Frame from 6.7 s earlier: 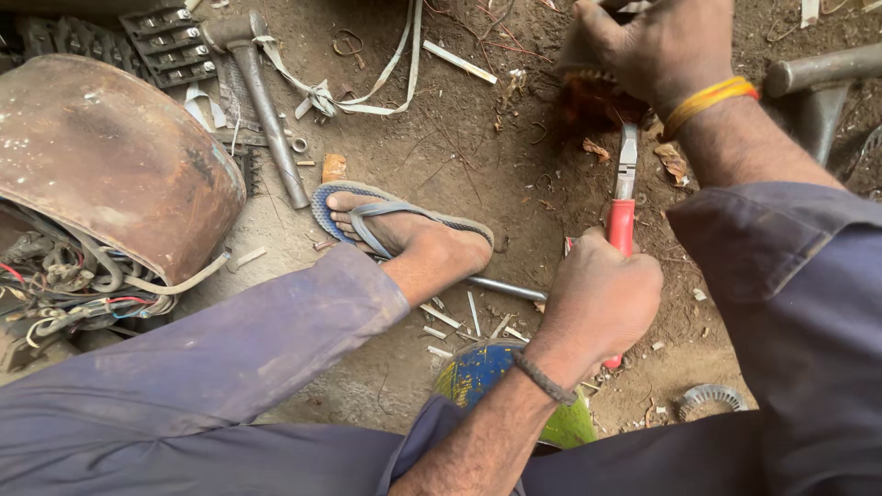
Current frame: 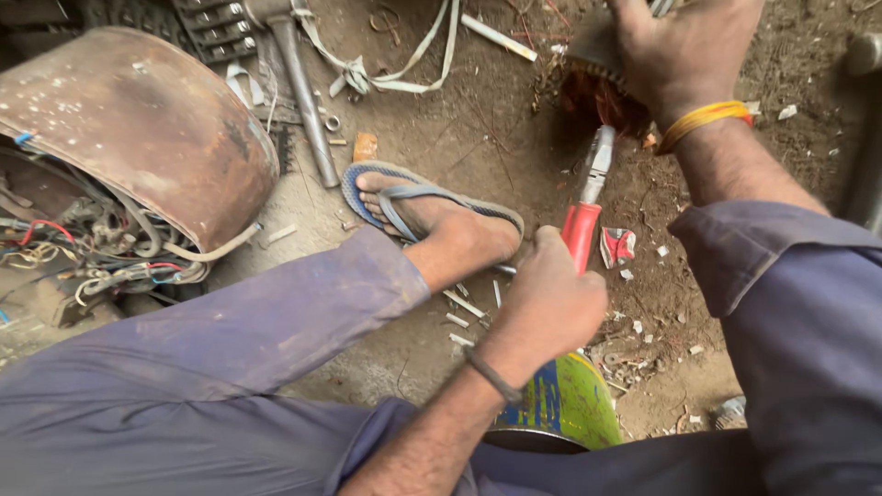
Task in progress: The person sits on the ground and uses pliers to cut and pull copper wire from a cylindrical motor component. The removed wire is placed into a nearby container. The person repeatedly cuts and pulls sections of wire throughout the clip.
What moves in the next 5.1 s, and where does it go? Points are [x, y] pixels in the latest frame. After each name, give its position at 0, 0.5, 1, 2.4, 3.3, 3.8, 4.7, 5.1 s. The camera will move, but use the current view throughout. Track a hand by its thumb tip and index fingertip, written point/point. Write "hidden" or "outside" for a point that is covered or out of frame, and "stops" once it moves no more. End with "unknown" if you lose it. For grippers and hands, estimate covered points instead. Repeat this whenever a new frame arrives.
red-handled pliers: [583, 218] [565, 185] [558, 349] [564, 227] [569, 170] [573, 186] [569, 177] [575, 170]
cylindrical motor stator with copper windings: hidden hidden hidden [626, 55] [595, 45] [590, 48] stops
left hand: [582, 276]/[551, 250] [558, 246]/[528, 222] [544, 396]/[541, 320] [572, 179]/[540, 182] [562, 230]/[545, 225] [575, 241]/[541, 228] [581, 235]/[540, 217] [596, 232]/[540, 198]

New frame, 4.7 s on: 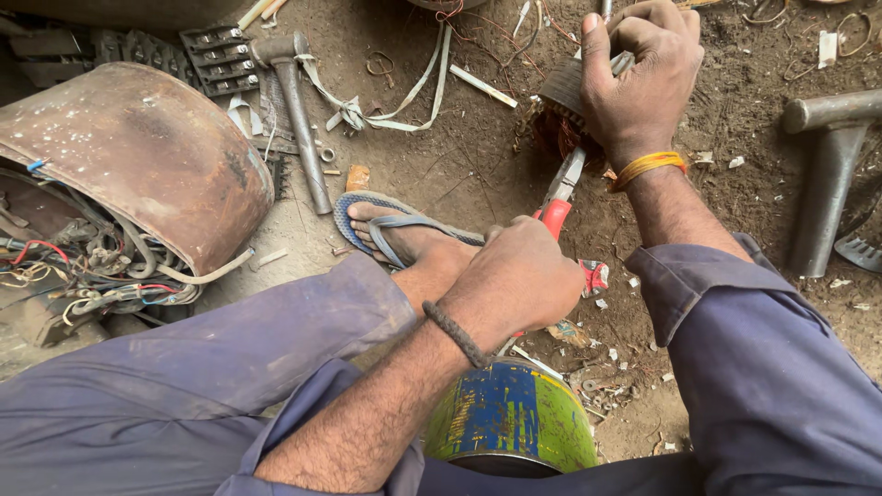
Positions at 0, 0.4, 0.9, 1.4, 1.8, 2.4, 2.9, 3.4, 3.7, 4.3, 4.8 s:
red-handled pliers: [554, 215] [559, 208] [566, 224] [574, 236] [568, 242] [530, 216] [538, 223] [546, 222] [545, 228] [501, 381] [470, 152]
cylindrical motor stator with copper windings: [569, 99] [569, 99] [570, 104] [569, 109] [562, 112] [563, 112] [571, 111] [584, 111] [577, 109] [627, 88] [610, 91]
left hand: [565, 270]/[527, 251] [579, 268]/[527, 234] [579, 274]/[566, 285] [589, 285]/[551, 270] [576, 297]/[546, 281] [529, 274]/[517, 266] [537, 267]/[523, 260] [564, 273]/[543, 252] [575, 281]/[538, 252] [520, 430]/[511, 395] [505, 213]/[476, 200]
right hand: [599, 34]/[605, 58] [597, 32]/[608, 58] [584, 57]/[603, 66] [572, 64]/[597, 67] [570, 60]/[594, 65] [572, 63]/[596, 73] [536, 98]/[588, 70] [607, 96]/[624, 75] [613, 86]/[615, 71] [665, 21]/[669, 29] [685, 15]/[652, 33]

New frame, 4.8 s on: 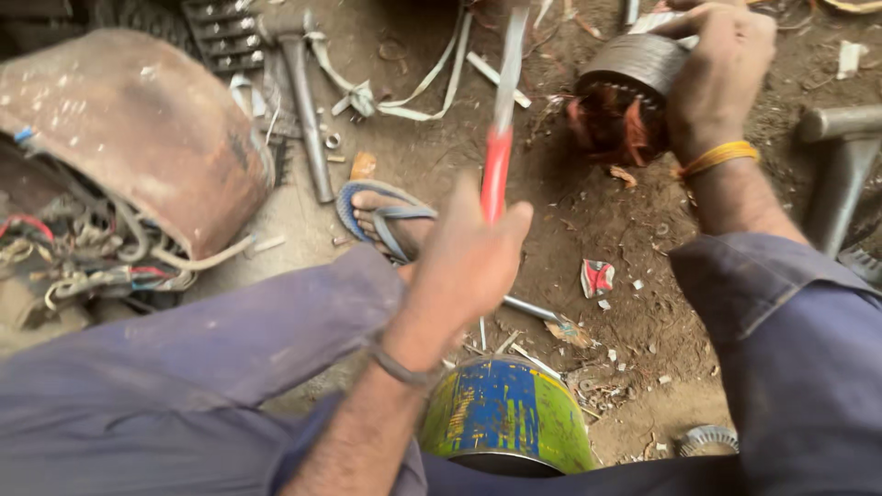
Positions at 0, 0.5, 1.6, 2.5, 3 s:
red-handled pliers: [499, 143] [534, 231] stops
cylindrical motor stator with copper windings: [628, 91] [604, 100] [628, 88] [581, 122] [582, 93]
left hand: [522, 209]/[490, 194] [604, 163]/[600, 165] [575, 214]/[560, 197] [555, 208]/[574, 255] [553, 113]/[552, 175]
right hand: [711, 18]/[675, 35] [668, 63]/[635, 55] [714, 11]/[709, 32] [601, 43]/[626, 54] [553, 101]/[576, 69]

